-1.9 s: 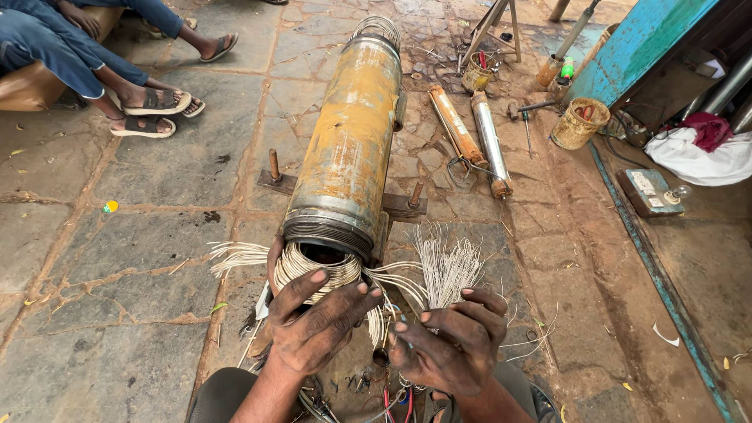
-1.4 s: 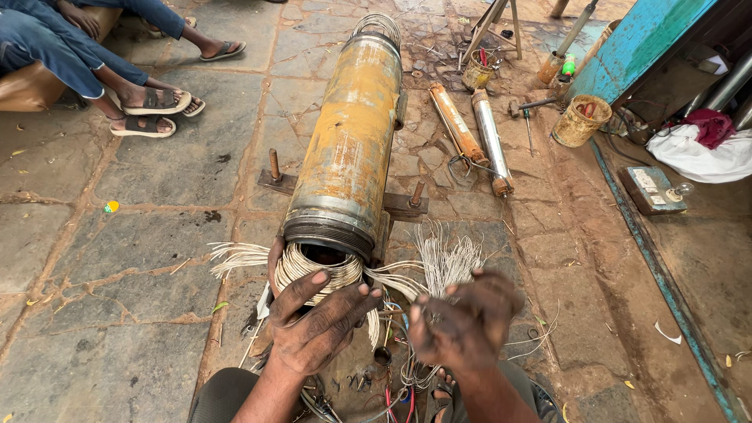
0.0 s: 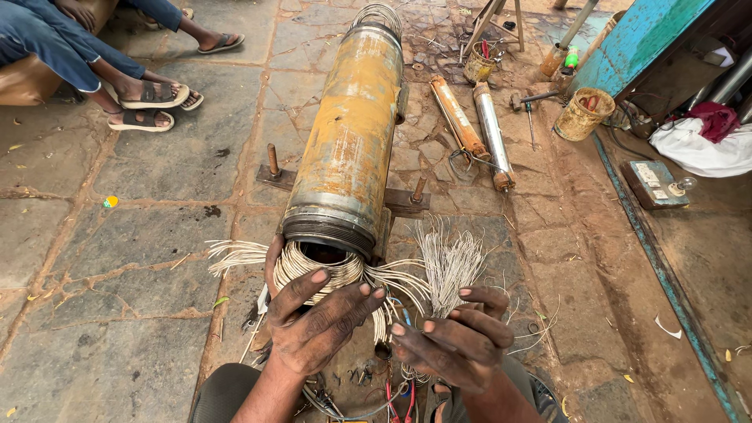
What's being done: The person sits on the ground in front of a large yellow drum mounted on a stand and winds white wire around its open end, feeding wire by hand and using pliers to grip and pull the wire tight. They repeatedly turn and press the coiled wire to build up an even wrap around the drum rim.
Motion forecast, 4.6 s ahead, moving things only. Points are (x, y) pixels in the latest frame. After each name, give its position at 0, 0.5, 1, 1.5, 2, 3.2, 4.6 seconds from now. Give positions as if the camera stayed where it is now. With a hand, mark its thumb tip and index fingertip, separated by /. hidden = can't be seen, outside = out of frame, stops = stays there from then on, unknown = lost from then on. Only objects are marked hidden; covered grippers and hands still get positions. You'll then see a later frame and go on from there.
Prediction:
bundle of white winding wire: (343, 273) (344, 272) (345, 267) (346, 253) (356, 258) (337, 283) (335, 277)
left hand: (374, 308)/(381, 305) (375, 312)/(379, 303) (380, 305)/(382, 298) (369, 284)/(374, 279) (356, 282)/(370, 271) (361, 326)/(369, 312) (362, 317)/(372, 307)
right hand: (387, 349)/(397, 339) (404, 327)/(419, 314) (398, 326)/(410, 314) (388, 298)/(386, 300) (386, 298)/(390, 297) (390, 331)/(395, 323) (379, 351)/(385, 338)

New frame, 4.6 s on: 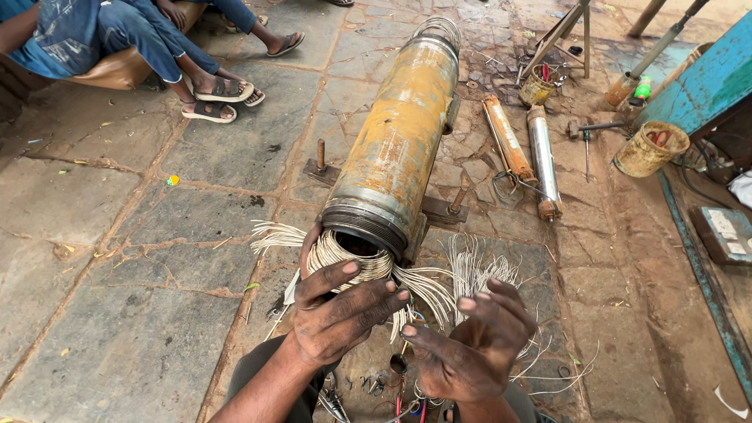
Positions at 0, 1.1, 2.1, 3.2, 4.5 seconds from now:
right hand: (406, 347)/(415, 335) (429, 323)/(440, 307) (422, 332)/(445, 313) (409, 333)/(436, 311) (400, 351)/(403, 339)

